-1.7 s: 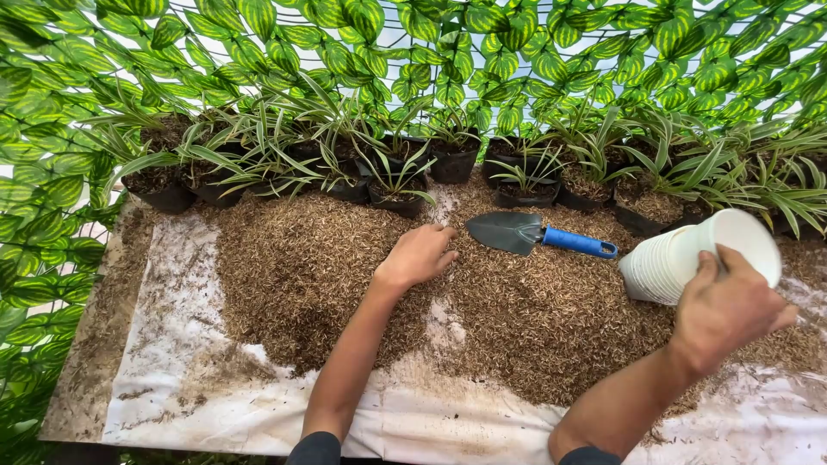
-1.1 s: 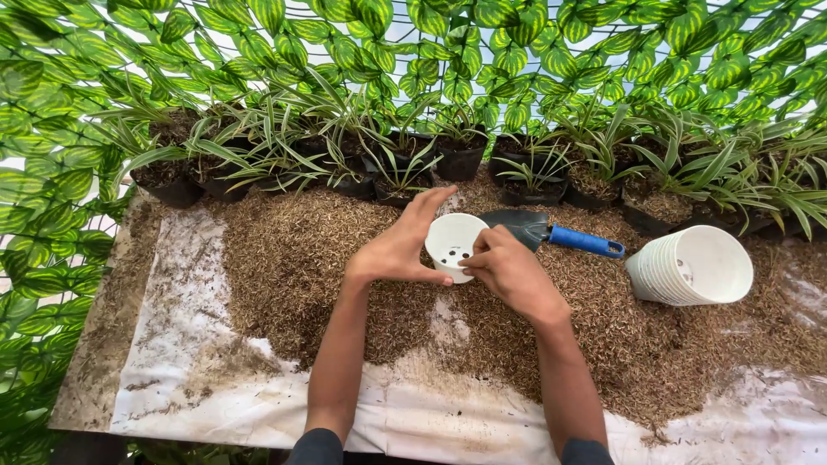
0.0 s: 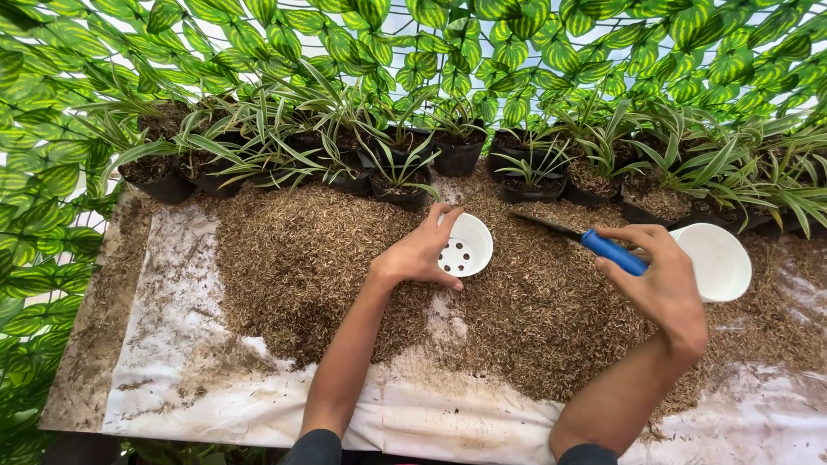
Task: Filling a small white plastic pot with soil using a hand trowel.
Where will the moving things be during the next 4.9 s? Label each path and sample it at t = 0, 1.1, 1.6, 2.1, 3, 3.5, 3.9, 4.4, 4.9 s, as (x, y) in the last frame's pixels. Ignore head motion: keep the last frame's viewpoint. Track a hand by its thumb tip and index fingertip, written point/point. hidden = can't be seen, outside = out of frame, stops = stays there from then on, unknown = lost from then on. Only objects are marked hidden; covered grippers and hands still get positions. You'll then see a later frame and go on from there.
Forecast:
hand trowel with blue handle: (581, 238) (621, 221) (612, 223) (602, 224) (606, 225) (562, 207) (635, 214) (617, 217) (600, 221)
left hand: (461, 294)/(461, 209) (472, 286)/(466, 209) (473, 286)/(465, 207) stops
right hand: (596, 266)/(601, 231) (661, 198)/(662, 195) (621, 208)/(628, 213) (599, 217)/(618, 216) (607, 216)/(624, 213) (562, 201)/(577, 194) (635, 206)/(645, 212) (616, 215)/(629, 220) (601, 213)/(616, 223)

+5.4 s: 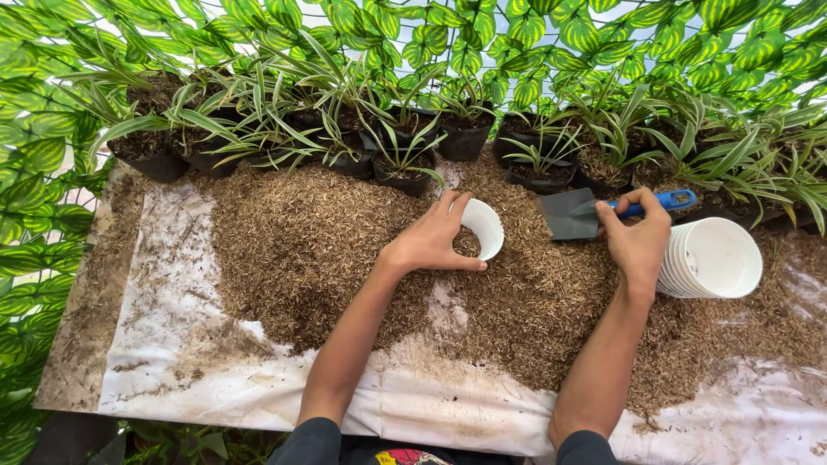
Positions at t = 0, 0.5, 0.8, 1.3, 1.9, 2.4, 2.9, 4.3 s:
hand trowel with blue handle: (601, 211) (606, 210) (550, 196) (497, 212) (515, 196) (499, 217) (493, 212) (468, 229)
left hand: (484, 270)/(467, 197) (482, 275)/(466, 197) (477, 278)/(460, 185) (468, 282)/(462, 187) (458, 204)/(464, 193) (487, 213)/(503, 206) (456, 284)/(461, 196) (456, 286)/(460, 202)
right hand: (603, 204)/(616, 209) (610, 201)/(626, 196) (553, 196)/(626, 146) (497, 215)/(525, 191) (517, 202)/(573, 168) (507, 226)/(508, 219) (512, 209)/(512, 204) (481, 227)/(479, 223)

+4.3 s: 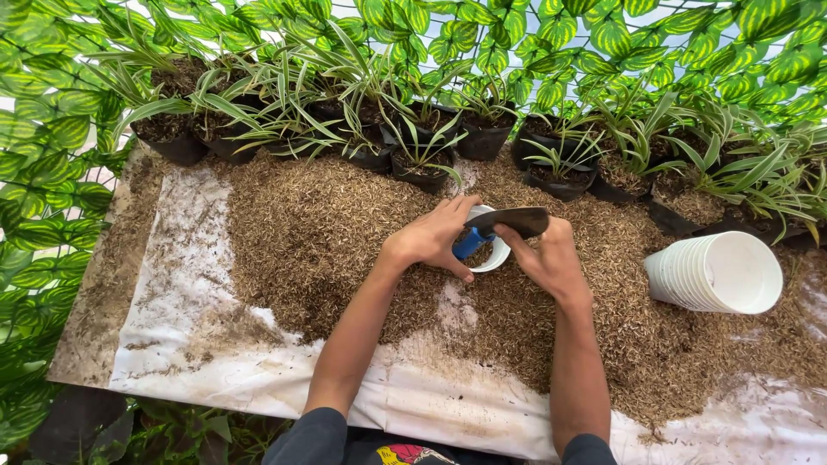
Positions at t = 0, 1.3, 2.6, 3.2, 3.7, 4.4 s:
small white plastic pot: (483, 242) (480, 225) (464, 181) (471, 187) (471, 191) (460, 176)
hand trowel with blue handle: (486, 229) (564, 208) (529, 279) (512, 391) (488, 301) (511, 294)
left hand: (469, 286)/(478, 201) (469, 271)/(479, 183) (476, 227)/(456, 133) (479, 235)/(465, 144) (480, 238)/(467, 149) (471, 220)/(449, 129)
right hand: (499, 228)/(498, 223) (585, 220)/(597, 204) (529, 294)/(530, 277) (516, 414)/(510, 396) (488, 319)/(487, 314) (513, 312)/(512, 293)

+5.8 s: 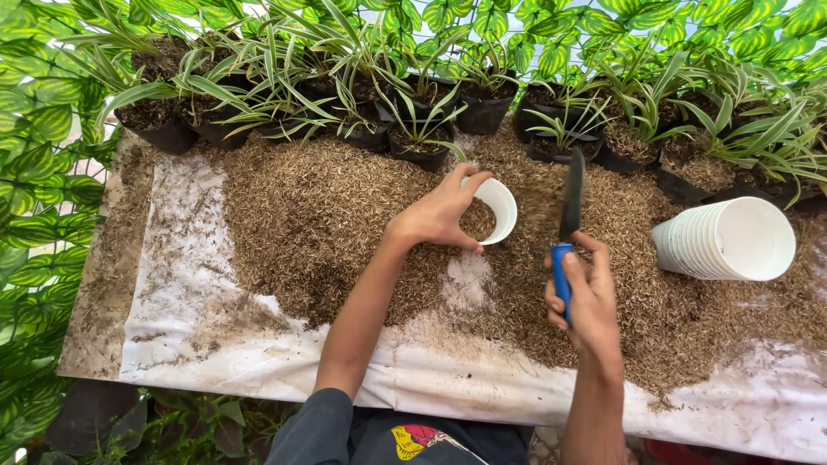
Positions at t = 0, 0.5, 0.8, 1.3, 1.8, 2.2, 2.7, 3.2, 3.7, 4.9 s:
hand trowel with blue handle: (565, 240) (670, 205) (683, 190) (679, 188) (670, 198) (663, 195) (654, 201) (630, 197) (624, 185) (622, 189)
right hand: (568, 258)/(568, 233) (667, 222)/(687, 203) (709, 200)/(695, 175) (682, 183)/(684, 176) (670, 189)/(675, 192) (668, 207)/(667, 183) (650, 198)/(653, 186) (630, 193)/(625, 188) (620, 188)/(633, 171) (617, 192)/(622, 180)

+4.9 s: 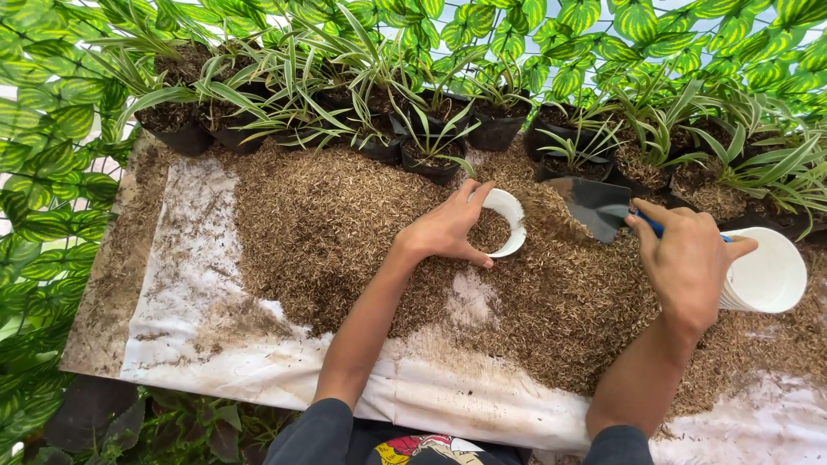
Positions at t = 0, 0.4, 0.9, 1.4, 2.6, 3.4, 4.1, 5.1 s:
hand trowel with blue handle: (632, 213) (617, 193) (546, 202) (529, 213) (504, 221) (596, 207) (640, 255) (644, 245)
right hand: (627, 215)/(632, 204) (606, 201)/(621, 186) (544, 204)/(544, 205) (527, 215)/(541, 214) (510, 228)/(514, 223) (597, 217)/(590, 208) (635, 258)/(642, 247) (621, 232)/(644, 252)

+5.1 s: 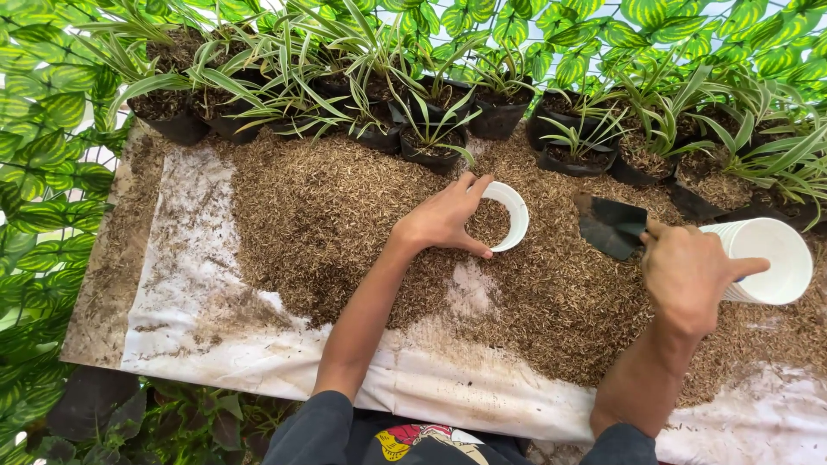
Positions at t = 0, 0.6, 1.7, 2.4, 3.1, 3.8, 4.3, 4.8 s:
hand trowel with blue handle: (647, 235) (631, 232) (637, 225) (612, 233) (605, 198) (520, 201) (535, 207) (534, 208)
right hand: (624, 222)/(648, 242) (624, 234)/(626, 228) (628, 226)/(631, 215) (609, 233)/(611, 226) (595, 203)/(609, 193) (523, 199)/(517, 195) (540, 205)/(549, 202) (536, 212)/(549, 212)

